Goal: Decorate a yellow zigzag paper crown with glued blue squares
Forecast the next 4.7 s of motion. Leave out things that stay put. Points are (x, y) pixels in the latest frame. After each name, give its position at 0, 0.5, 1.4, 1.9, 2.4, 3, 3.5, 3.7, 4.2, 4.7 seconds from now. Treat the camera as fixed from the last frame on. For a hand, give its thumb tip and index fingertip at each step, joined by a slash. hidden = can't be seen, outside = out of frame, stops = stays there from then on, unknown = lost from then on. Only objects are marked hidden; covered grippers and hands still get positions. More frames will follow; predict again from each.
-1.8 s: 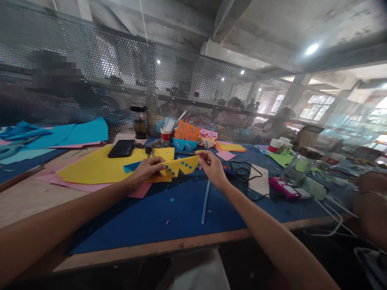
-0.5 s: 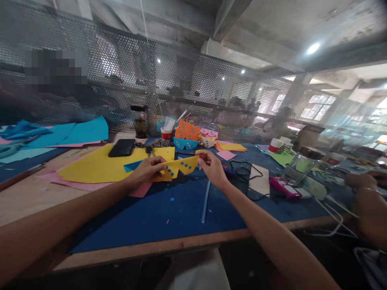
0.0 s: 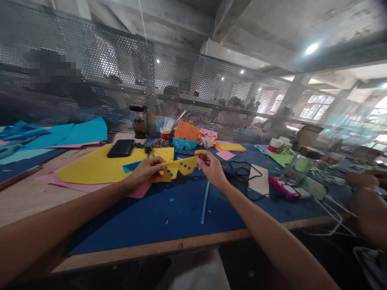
left hand: (169, 168)/(164, 169) (169, 168)/(164, 169) (168, 166)/(165, 167) (169, 168)/(164, 168) (169, 166)/(165, 168) (168, 167)/(164, 167) (170, 167)/(165, 169) (170, 167)/(165, 168) (167, 166)/(169, 159) (167, 164)/(165, 156)

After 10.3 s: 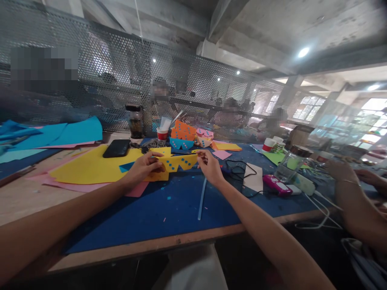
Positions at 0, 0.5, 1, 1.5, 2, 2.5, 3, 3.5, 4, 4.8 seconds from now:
dark blue glue gun with long glue stick: (224, 170) (224, 170) (224, 170) (224, 170) (224, 170) (224, 170) (224, 170) (214, 163) (214, 165) (209, 170)
right hand: (198, 158)/(196, 154) (198, 158)/(196, 154) (198, 158)/(196, 155) (198, 158)/(195, 155) (198, 158)/(195, 155) (200, 157)/(195, 155) (201, 157)/(196, 154) (216, 163)/(215, 159) (217, 170)/(217, 165) (198, 158)/(196, 152)

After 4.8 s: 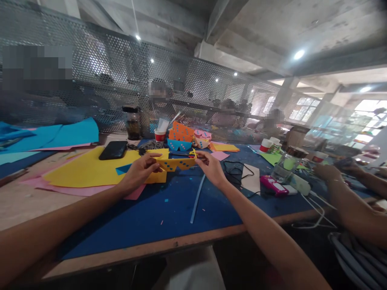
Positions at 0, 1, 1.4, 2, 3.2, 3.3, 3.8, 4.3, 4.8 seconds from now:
left hand: (163, 164)/(161, 157) (164, 164)/(164, 167) stops

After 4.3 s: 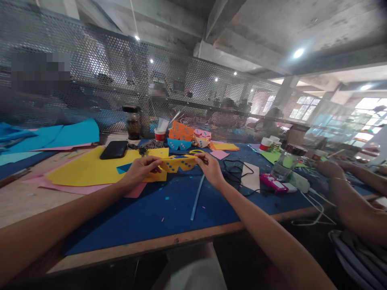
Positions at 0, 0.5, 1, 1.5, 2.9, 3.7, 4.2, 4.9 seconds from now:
yellow zigzag paper crown with blue squares: (178, 164) (179, 165) (179, 164) (180, 164) (182, 135) hidden hidden hidden
left hand: (165, 161)/(163, 163) (165, 162)/(163, 166) (165, 160)/(164, 159) (165, 162)/(164, 158) (160, 156)/(160, 154) (159, 157)/(161, 158) stops
right hand: (196, 158)/(194, 157) (195, 159)/(194, 159) (196, 159)/(193, 156) (197, 158)/(194, 155) (200, 133)/(199, 133) unknown

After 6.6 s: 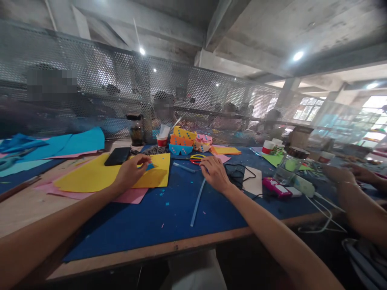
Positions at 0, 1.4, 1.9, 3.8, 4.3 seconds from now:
dark blue glue gun with long glue stick: (209, 175) (211, 171) (212, 170) hidden (223, 161)
blue paper strip: (148, 167) (155, 170) (155, 176) hidden hidden
left hand: (152, 161)/(151, 162) (155, 167)/(156, 166) (158, 177)/(159, 171) unknown
right hand: (202, 166)/(198, 166) (205, 164)/(203, 164) (208, 162)/(205, 161) unknown

